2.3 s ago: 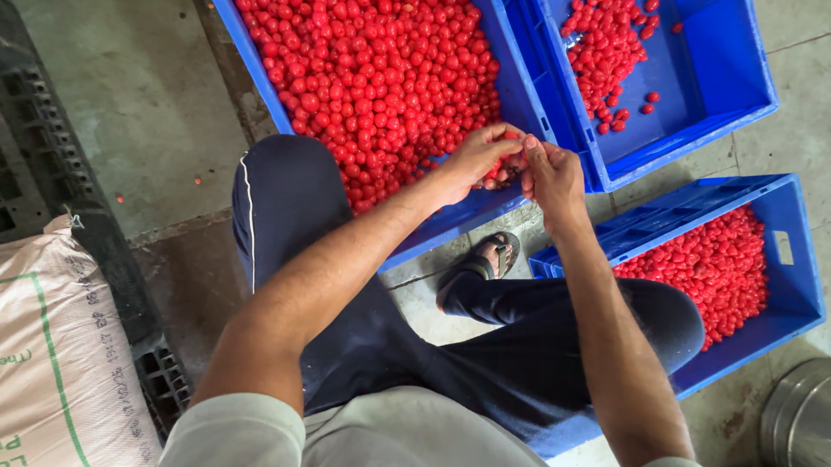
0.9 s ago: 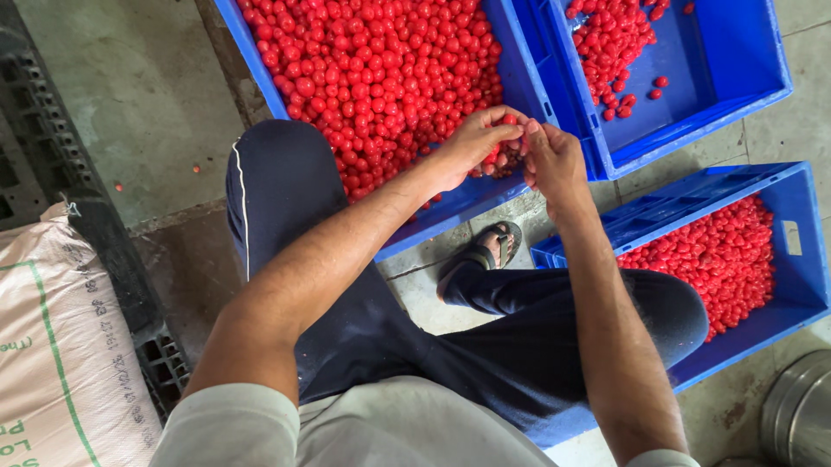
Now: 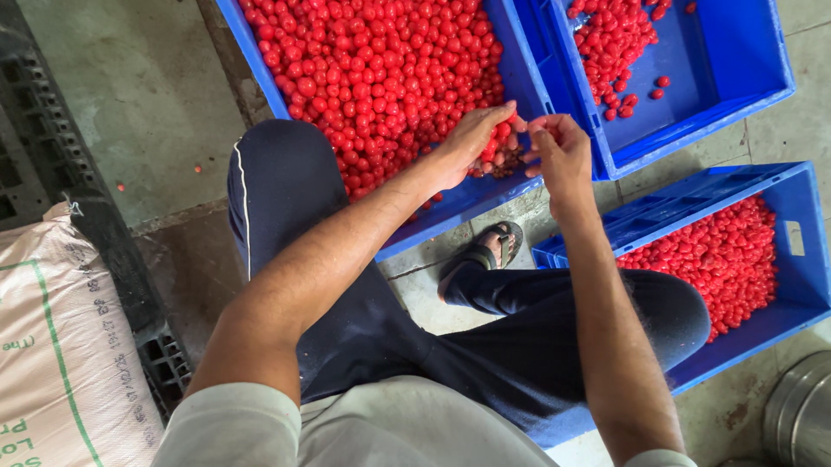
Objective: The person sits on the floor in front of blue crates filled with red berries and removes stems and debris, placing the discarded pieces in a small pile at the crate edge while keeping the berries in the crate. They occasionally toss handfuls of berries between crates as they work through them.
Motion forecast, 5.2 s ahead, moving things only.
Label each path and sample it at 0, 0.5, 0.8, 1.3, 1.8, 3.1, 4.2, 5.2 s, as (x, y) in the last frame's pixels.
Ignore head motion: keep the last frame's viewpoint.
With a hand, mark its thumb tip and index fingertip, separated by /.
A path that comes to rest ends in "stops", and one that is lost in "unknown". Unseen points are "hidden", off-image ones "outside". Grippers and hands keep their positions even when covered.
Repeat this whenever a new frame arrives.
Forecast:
handful of red berries: (538, 153) (527, 160) (530, 161) (535, 148) (530, 165) (525, 157) (523, 166) (532, 158)
left hand: (511, 106)/(519, 132) (516, 121)/(519, 123) (522, 127)/(529, 128) (521, 129)/(523, 134) (514, 117)/(528, 119) (519, 128)/(524, 132) (527, 144)/(534, 133) (523, 132)/(532, 131)
right hand: (533, 127)/(531, 128) (523, 123)/(521, 146) (534, 118)/(525, 149) (540, 123)/(530, 136) (524, 128)/(520, 130) (533, 117)/(522, 149) (524, 122)/(521, 145) (537, 124)/(528, 140)

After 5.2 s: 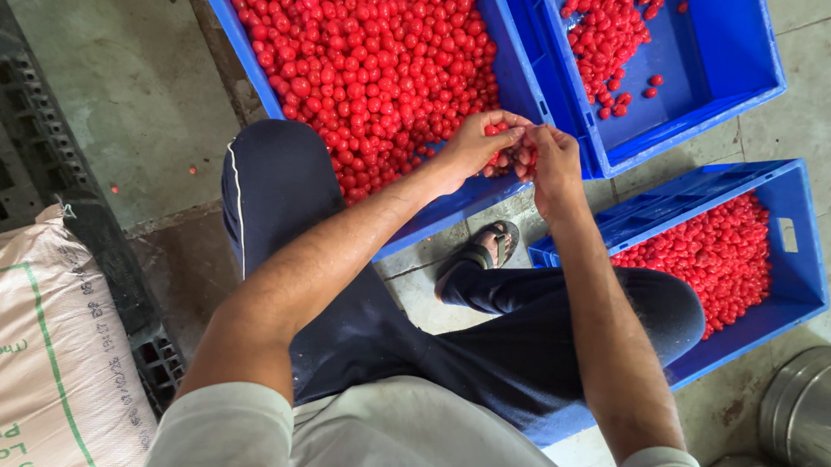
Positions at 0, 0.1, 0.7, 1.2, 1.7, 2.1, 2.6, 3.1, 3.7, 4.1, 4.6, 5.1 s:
left hand: (518, 132)/(527, 130) (514, 129)/(521, 127) (508, 112)/(518, 122) (510, 128)/(517, 129) (505, 124)/(510, 125) (504, 117)/(510, 109) (502, 107)/(521, 112) (499, 111)/(510, 104) (511, 123)/(519, 126) (500, 90)/(518, 99) (506, 100)/(514, 96) (518, 104)/(531, 107)
right hand: (532, 123)/(523, 140) (538, 124)/(528, 132) (520, 121)/(513, 133) (524, 120)/(516, 145) (548, 121)/(530, 123) (541, 120)/(532, 129) (515, 124)/(502, 136) (528, 117)/(515, 135) (537, 124)/(518, 131) (521, 124)/(510, 136) (514, 116)/(513, 118) (534, 112)/(522, 125)

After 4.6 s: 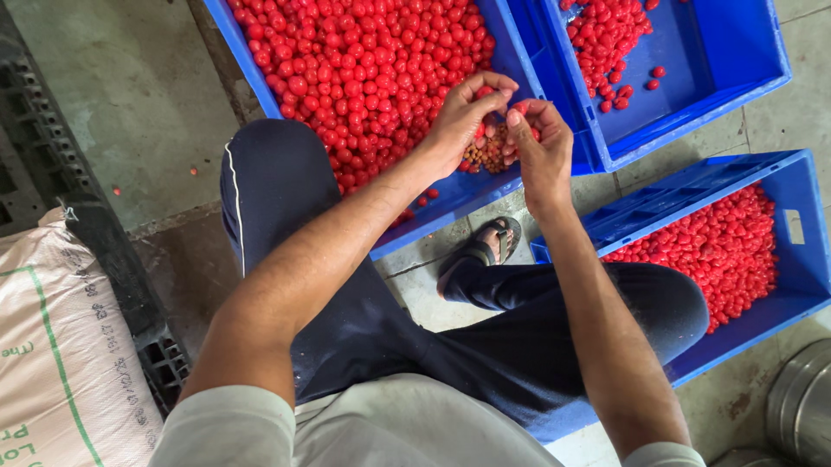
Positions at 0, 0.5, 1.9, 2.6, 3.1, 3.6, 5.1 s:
handful of red berries: (479, 127) (486, 134) (484, 134) (475, 139) (493, 140) (490, 150) (488, 152)
handful of red berries: (530, 136) (524, 144) (540, 140) (514, 160) (518, 164) (525, 158) (521, 164)
left hand: (505, 95)/(513, 91) (518, 99)/(531, 101) (492, 109)/(515, 111) (496, 105)/(499, 115) (506, 119)/(514, 124) (516, 124)/(524, 128) (510, 124)/(520, 128)
right hand: (513, 111)/(512, 113) (533, 107)/(522, 120) (569, 101)/(538, 121) (513, 120)/(505, 133) (521, 118)/(509, 145) (531, 115)/(513, 136) (527, 117)/(515, 142)

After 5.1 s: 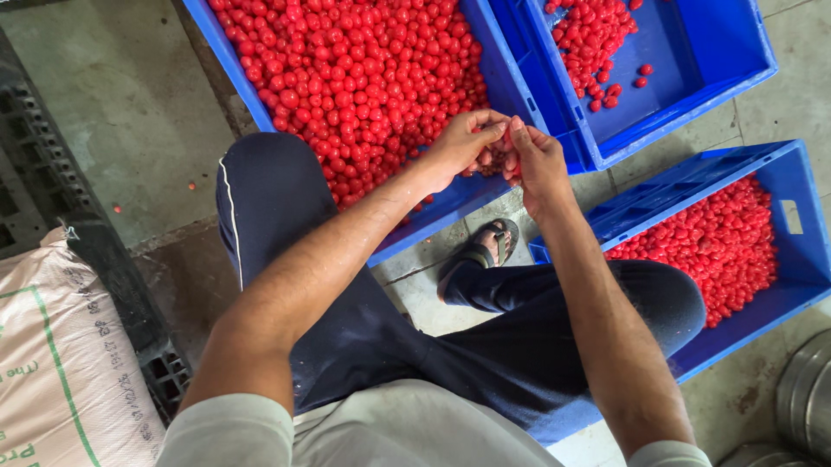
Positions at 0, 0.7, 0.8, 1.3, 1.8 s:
handful of red berries: (482, 156) (474, 149) (474, 144) (474, 140) (476, 151)
handful of red berries: (514, 166) (525, 148) (525, 157) (514, 166) (515, 169)
left hand: (502, 127)/(512, 131) (490, 129)/(504, 122) (486, 131)/(507, 113) (502, 122)/(510, 119) (501, 124)/(507, 131)
right hand: (518, 119)/(507, 145) (532, 116)/(521, 123) (531, 113)/(521, 129) (513, 115)/(506, 140) (519, 112)/(508, 139)

